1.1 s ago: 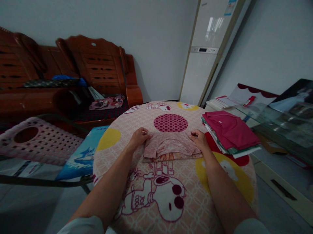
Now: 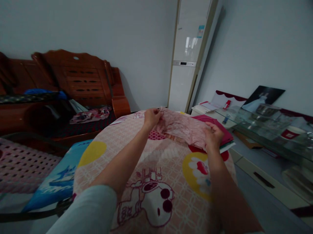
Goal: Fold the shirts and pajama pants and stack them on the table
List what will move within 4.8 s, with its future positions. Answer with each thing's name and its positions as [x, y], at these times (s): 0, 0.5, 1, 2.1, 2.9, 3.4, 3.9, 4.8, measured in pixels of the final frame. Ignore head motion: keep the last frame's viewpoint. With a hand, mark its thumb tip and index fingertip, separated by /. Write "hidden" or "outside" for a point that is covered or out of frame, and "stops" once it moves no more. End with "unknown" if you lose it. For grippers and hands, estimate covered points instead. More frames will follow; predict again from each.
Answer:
pale pink pajama pants: [183, 128] [213, 130] [204, 128] [167, 153] [120, 169] [127, 149] [112, 161] [110, 162]
magenta shirt: [218, 127] [218, 127] hidden [202, 128] [164, 151] [139, 124] [115, 134] [109, 133]
left hand: [162, 112]/[162, 114] [184, 142]/[188, 139] [172, 154]/[176, 153] [162, 140]/[164, 141] [154, 147]/[157, 139] [111, 112]/[115, 111] [133, 142]/[135, 142] [119, 148]/[119, 144]
right hand: [204, 126]/[205, 123] [229, 137]/[228, 134] [212, 128]/[213, 130] [209, 128]/[205, 126] [183, 136]/[183, 134] [176, 142]/[175, 137] [174, 147]/[172, 144] [180, 144]/[178, 144]

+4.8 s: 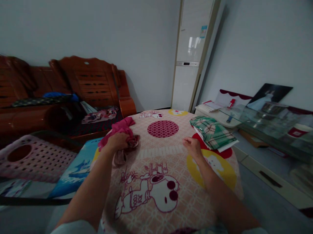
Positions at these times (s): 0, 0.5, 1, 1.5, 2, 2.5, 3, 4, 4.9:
pale pink pajama pants: [122, 155] [114, 160] [96, 172] stops
green plaid garment: [213, 132] [210, 129] [209, 130] [202, 131] [144, 123] [124, 136] [144, 141] stops
white shirt with small print: hidden hidden hidden [219, 132] [209, 129] [209, 130] [161, 134] [154, 137] [118, 135]
white shirt: hidden hidden hidden hidden hidden hidden [222, 138] [222, 138] [212, 132]
right hand: [184, 141]/[182, 141] [217, 132]/[215, 133] [211, 129]/[212, 129] [193, 130]/[192, 133] [213, 133]/[216, 131] [221, 133]/[218, 133] [179, 115]/[178, 118] [186, 128]/[185, 125] [218, 137]/[216, 136]

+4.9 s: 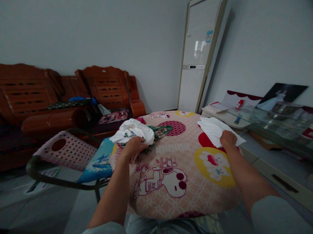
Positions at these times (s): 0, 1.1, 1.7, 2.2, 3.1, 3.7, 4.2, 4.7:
white shirt: [218, 131] [223, 132] [218, 131] [194, 129] [132, 120] [130, 132] [118, 129] [118, 134]
left hand: [145, 143]/[145, 142] [169, 139]/[171, 137] [172, 143]/[174, 143] [175, 139]/[173, 127] [144, 117]/[140, 111] [150, 143]/[155, 135] [136, 116]/[130, 108] [144, 127]/[142, 125]
right hand: [224, 135]/[223, 135] [202, 124]/[204, 123] [225, 132]/[222, 133] [191, 134]/[190, 135] [189, 144]/[189, 147] [200, 142]/[199, 144] [199, 143]/[198, 146] [221, 135]/[220, 135]

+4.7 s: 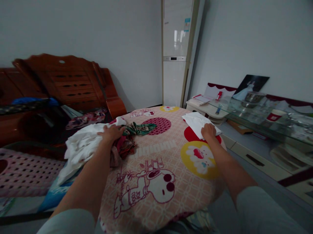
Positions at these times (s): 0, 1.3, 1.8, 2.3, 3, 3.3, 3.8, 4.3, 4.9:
green plaid garment: [139, 129] [139, 129] [139, 129] [139, 129] [128, 120] [131, 121] [107, 147] stops
white shirt: [86, 144] [76, 157] stops
white shirt with black lettering: [199, 124] [164, 149] [129, 111] [108, 130] [101, 133] stops
light gray shirt with red trim: hidden [200, 124] [200, 124] [200, 124] [200, 124] [200, 124] [200, 124] [199, 125] [165, 137]
left hand: [124, 129]/[121, 126] [167, 139]/[167, 127] [98, 110]/[100, 104] [115, 132]/[113, 128] [142, 127]/[141, 125] [145, 128]/[143, 127] [158, 146]/[160, 141] [160, 146]/[161, 140] [147, 139]/[149, 132]
right hand: [205, 128]/[204, 128] [185, 122]/[184, 122] [201, 130]/[199, 126] [202, 132]/[201, 129] [185, 136]/[184, 136] [191, 132]/[189, 130] [206, 132]/[207, 133] [208, 132]/[208, 132] [189, 116]/[188, 116]

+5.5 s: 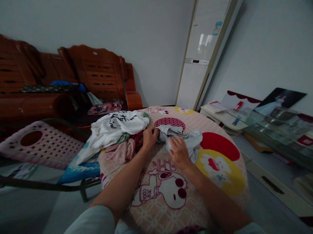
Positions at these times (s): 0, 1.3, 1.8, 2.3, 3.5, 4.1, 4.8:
light gray shirt with red trim: [182, 140] [175, 137] [183, 138] [182, 139] [186, 141] [181, 141] [179, 127]
left hand: [157, 129]/[158, 134] [165, 145]/[173, 142] [148, 128]/[150, 127] [152, 132]/[155, 132] [165, 142]/[164, 139] unknown
right hand: [170, 150]/[166, 142] [187, 145]/[186, 136] [210, 139]/[210, 135] [211, 140]/[208, 140] [208, 137]/[208, 138] [205, 134]/[206, 135] [193, 134]/[190, 133]

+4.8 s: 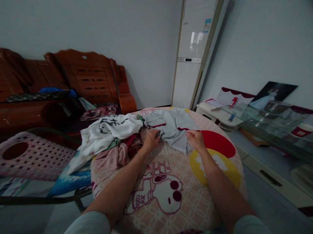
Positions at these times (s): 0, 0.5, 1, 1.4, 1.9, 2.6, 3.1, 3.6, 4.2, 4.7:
light gray shirt with red trim: [172, 127] [173, 126] [174, 125] [173, 137] [173, 138] [174, 137] [177, 137] [176, 136] [176, 137] [180, 137]
left hand: [159, 137]/[160, 132] [160, 138]/[160, 138] [154, 127]/[154, 130] [158, 132]/[156, 134] [166, 144]/[167, 143] [164, 144]/[166, 143] [165, 147]/[168, 146] [164, 146]/[167, 143] [157, 142]/[158, 137] [165, 142]/[167, 140]
right hand: [188, 133]/[185, 133] [183, 148]/[184, 148] [198, 130]/[198, 129] [196, 133]/[195, 132] [190, 140]/[186, 138] [188, 142]/[188, 142] [212, 138]/[212, 138] [194, 142]/[192, 138] [205, 138]/[205, 136] [196, 136]/[195, 133]

